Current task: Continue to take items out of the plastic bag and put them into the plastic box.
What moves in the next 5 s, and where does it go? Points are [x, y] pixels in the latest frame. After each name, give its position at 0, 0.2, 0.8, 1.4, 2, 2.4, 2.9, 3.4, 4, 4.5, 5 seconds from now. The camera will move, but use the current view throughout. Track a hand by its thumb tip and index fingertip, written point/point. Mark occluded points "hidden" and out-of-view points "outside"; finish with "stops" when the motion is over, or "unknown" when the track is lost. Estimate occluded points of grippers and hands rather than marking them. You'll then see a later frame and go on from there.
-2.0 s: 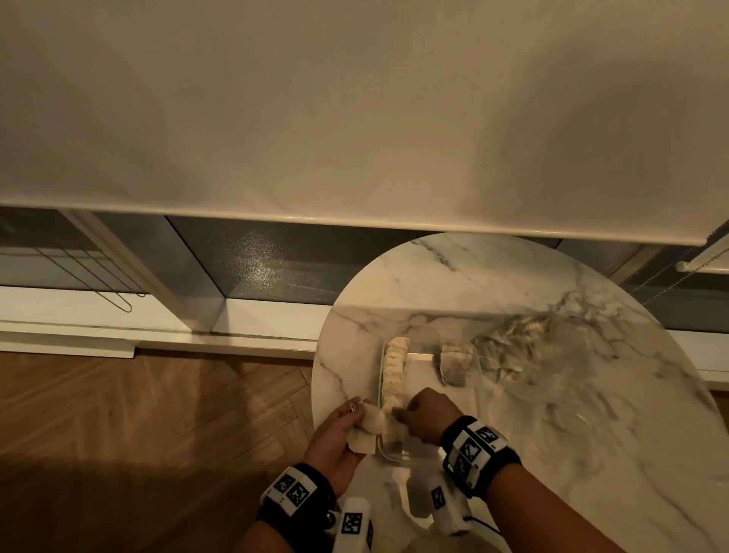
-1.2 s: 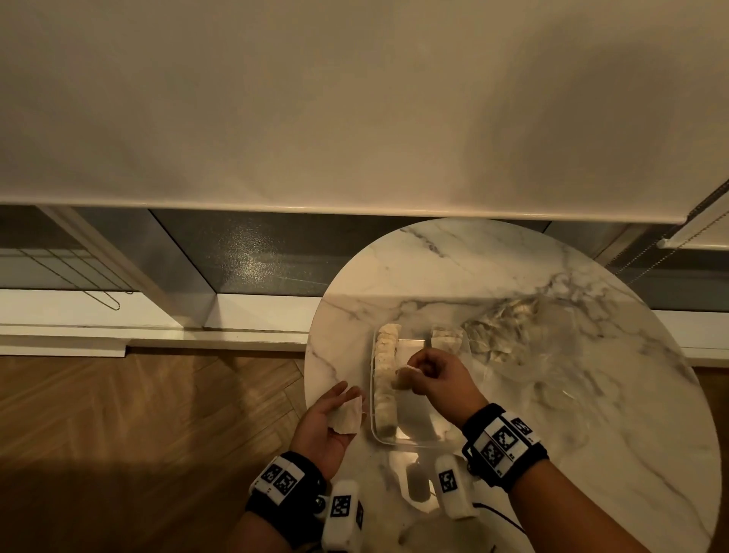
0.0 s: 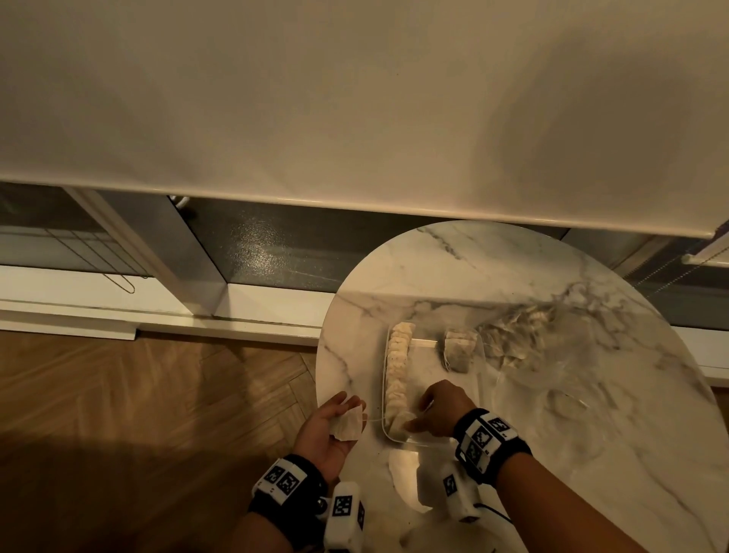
white tea bag: [347, 424] [355, 429] [358, 430] [341, 425] [327, 421] [330, 423] [331, 423] [347, 402] [404, 380] [460, 371] [452, 358]
left hand: [350, 408]/[351, 397] [357, 411]/[358, 400] [363, 414]/[359, 403] [350, 409]/[347, 399] [337, 404]/[334, 395] [341, 406]/[336, 397] [342, 407]/[336, 398] [351, 403]/[352, 380] [392, 367]/[397, 353] [434, 425]/[378, 364] [415, 418]/[373, 351]
right hand: [403, 430]/[418, 410] [406, 434]/[412, 421] [403, 436]/[413, 420] [407, 423]/[403, 413] [396, 433]/[413, 414] [396, 436]/[409, 410] [402, 435]/[407, 417] [404, 381]/[411, 398] [414, 374]/[418, 374] [460, 376]/[460, 376] [462, 359]/[458, 360]

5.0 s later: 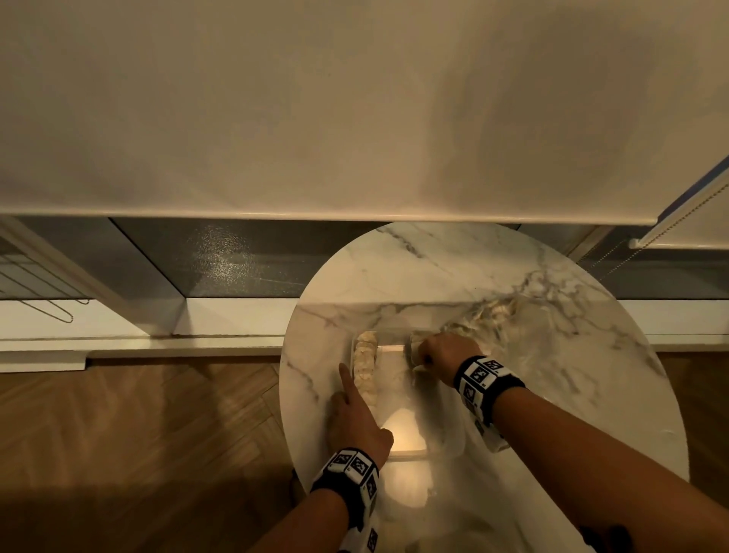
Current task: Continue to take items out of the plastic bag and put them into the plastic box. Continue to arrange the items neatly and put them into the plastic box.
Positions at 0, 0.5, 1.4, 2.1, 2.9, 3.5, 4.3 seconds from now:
clear plastic bag: [508, 340] [508, 340] [508, 340] [508, 340] [508, 340] [508, 340] [529, 354]
left hand: [386, 431]/[336, 365] [390, 429]/[336, 369] [384, 442]/[328, 379] [382, 441]/[332, 390] [370, 424]/[351, 399] [373, 428]/[340, 388] [528, 431]/[526, 394]
right hand: [429, 362]/[425, 363] [424, 346]/[426, 348] [418, 393]/[421, 381] [389, 433]/[396, 419] [376, 436]/[388, 419] [379, 433]/[394, 408] [579, 437]/[604, 395]

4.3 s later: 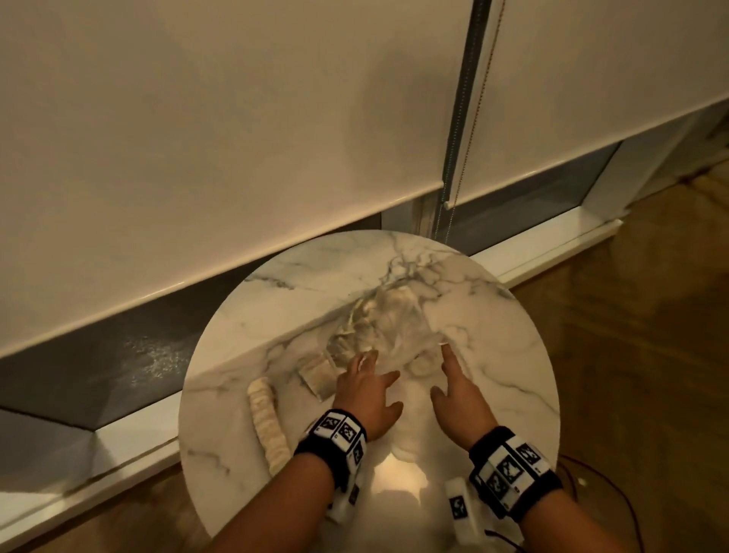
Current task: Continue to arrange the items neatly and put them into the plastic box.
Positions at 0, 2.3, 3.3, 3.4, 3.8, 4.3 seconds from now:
clear plastic bag: [387, 336] [415, 342] [418, 366] stops
bunch of tea bags: hidden hidden [454, 302] [436, 305] [359, 371] [284, 420]
left hand: [403, 403]/[397, 370] [426, 385]/[429, 332] [387, 346]/[406, 342] [377, 349]/[403, 346] [328, 370]/[387, 359] [254, 392]/[298, 373]
right hand: [435, 388]/[444, 343] [441, 334]/[431, 337] [471, 291]/[448, 295] [457, 294]/[434, 298] [374, 361]/[362, 357] [291, 428]/[282, 405]

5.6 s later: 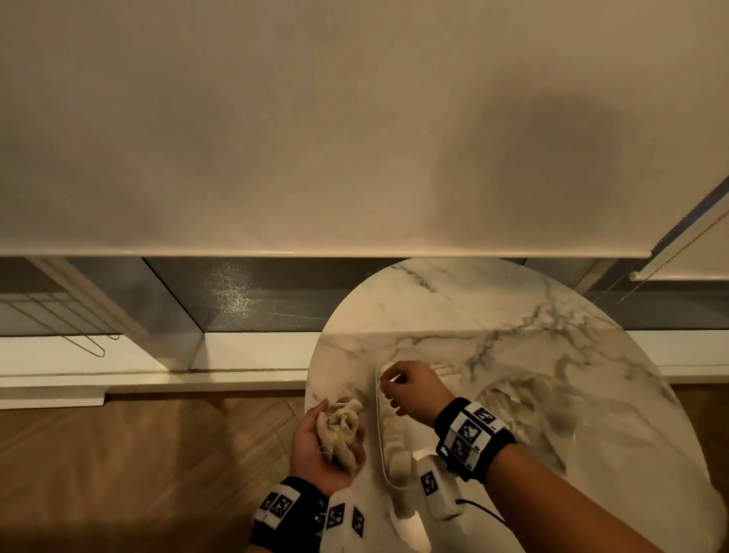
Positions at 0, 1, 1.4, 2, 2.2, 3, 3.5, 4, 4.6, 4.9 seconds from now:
bunch of tea bags: [341, 433] [270, 437] [281, 429] [274, 442] [283, 436] [296, 438] [297, 445] stops
white tea bag: hidden hidden hidden [340, 382] [372, 378] [423, 395] [408, 378] stops
left hand: [334, 401]/[353, 400] [259, 408]/[279, 405] [270, 403]/[295, 397] [266, 413]/[288, 407] [277, 408]/[298, 403] [286, 409]/[303, 406] [287, 416]/[306, 412] [291, 415]/[311, 409] [294, 414]/[308, 414] [291, 418]/[316, 414]
right hand: [384, 384]/[380, 388] [333, 381]/[339, 369] [332, 382]/[335, 375] [335, 386]/[337, 379] [380, 372]/[374, 370] [415, 391]/[415, 389] [411, 370]/[412, 370] [416, 376]/[422, 371] [407, 388]/[408, 390] [406, 393]/[402, 393]

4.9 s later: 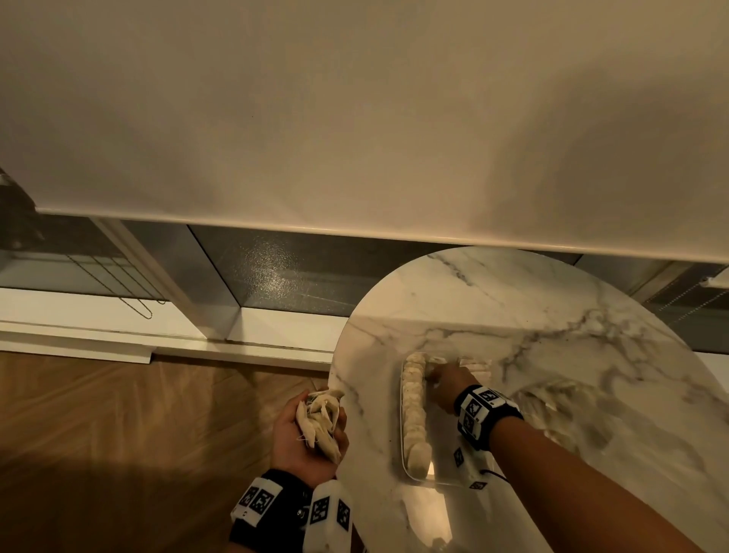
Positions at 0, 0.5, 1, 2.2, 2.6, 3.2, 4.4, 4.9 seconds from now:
bunch of tea bags: [321, 422] [340, 420] [345, 420] [381, 411] [370, 412] [366, 412] [353, 415] [348, 417]
white tea bag: hidden hidden hidden [399, 381] [439, 358] [456, 384] [445, 384] [439, 401]
left hand: [313, 392]/[338, 392] [334, 389]/[356, 390] [340, 388]/[367, 391] [377, 372]/[401, 374] [368, 374]/[389, 379] [361, 377]/[378, 383] [348, 383]/[365, 385] [342, 384]/[362, 386]
right hand: [432, 385]/[427, 385] [436, 391]/[443, 379] [434, 390]/[440, 370] [415, 385]/[420, 391] [449, 361]/[455, 363] [456, 399]/[458, 362] [443, 388]/[447, 396] [445, 390]/[443, 391]

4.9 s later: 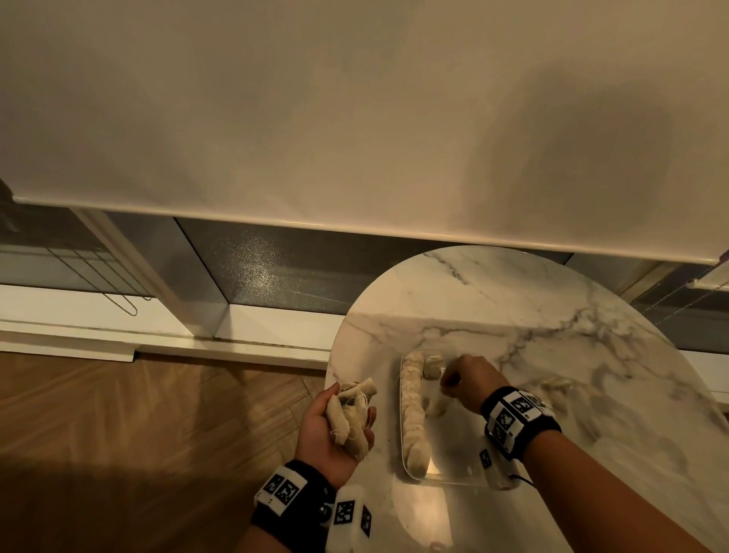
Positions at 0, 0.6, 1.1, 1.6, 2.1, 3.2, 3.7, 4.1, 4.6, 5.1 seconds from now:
bunch of tea bags: [351, 417] [343, 419] [350, 420] [357, 424] [359, 425] [391, 416] [387, 415] [383, 416] [371, 417] [358, 419]
white tea bag: [439, 400] [431, 372] [431, 376] [431, 375] [432, 375] hidden hidden [435, 375] stops
white tea bag: hidden hidden hidden hidden hidden [404, 390] [443, 371] [492, 352] [462, 362] [441, 389]
left hand: [345, 384]/[365, 386] [336, 386]/[362, 387] [342, 387]/[369, 389] [350, 389]/[378, 394] [354, 391]/[375, 394] [391, 378]/[421, 386] [388, 379]/[413, 387] [385, 381]/[409, 387] [373, 382]/[393, 391] [355, 383]/[375, 388]
right hand: [445, 389]/[443, 390] [441, 359]/[435, 361] [433, 384]/[429, 385] [429, 385]/[431, 371] [433, 381]/[438, 369] [415, 393]/[421, 393] [461, 375]/[457, 366] [494, 366]/[490, 334] [467, 351]/[457, 345] [435, 381]/[437, 382]

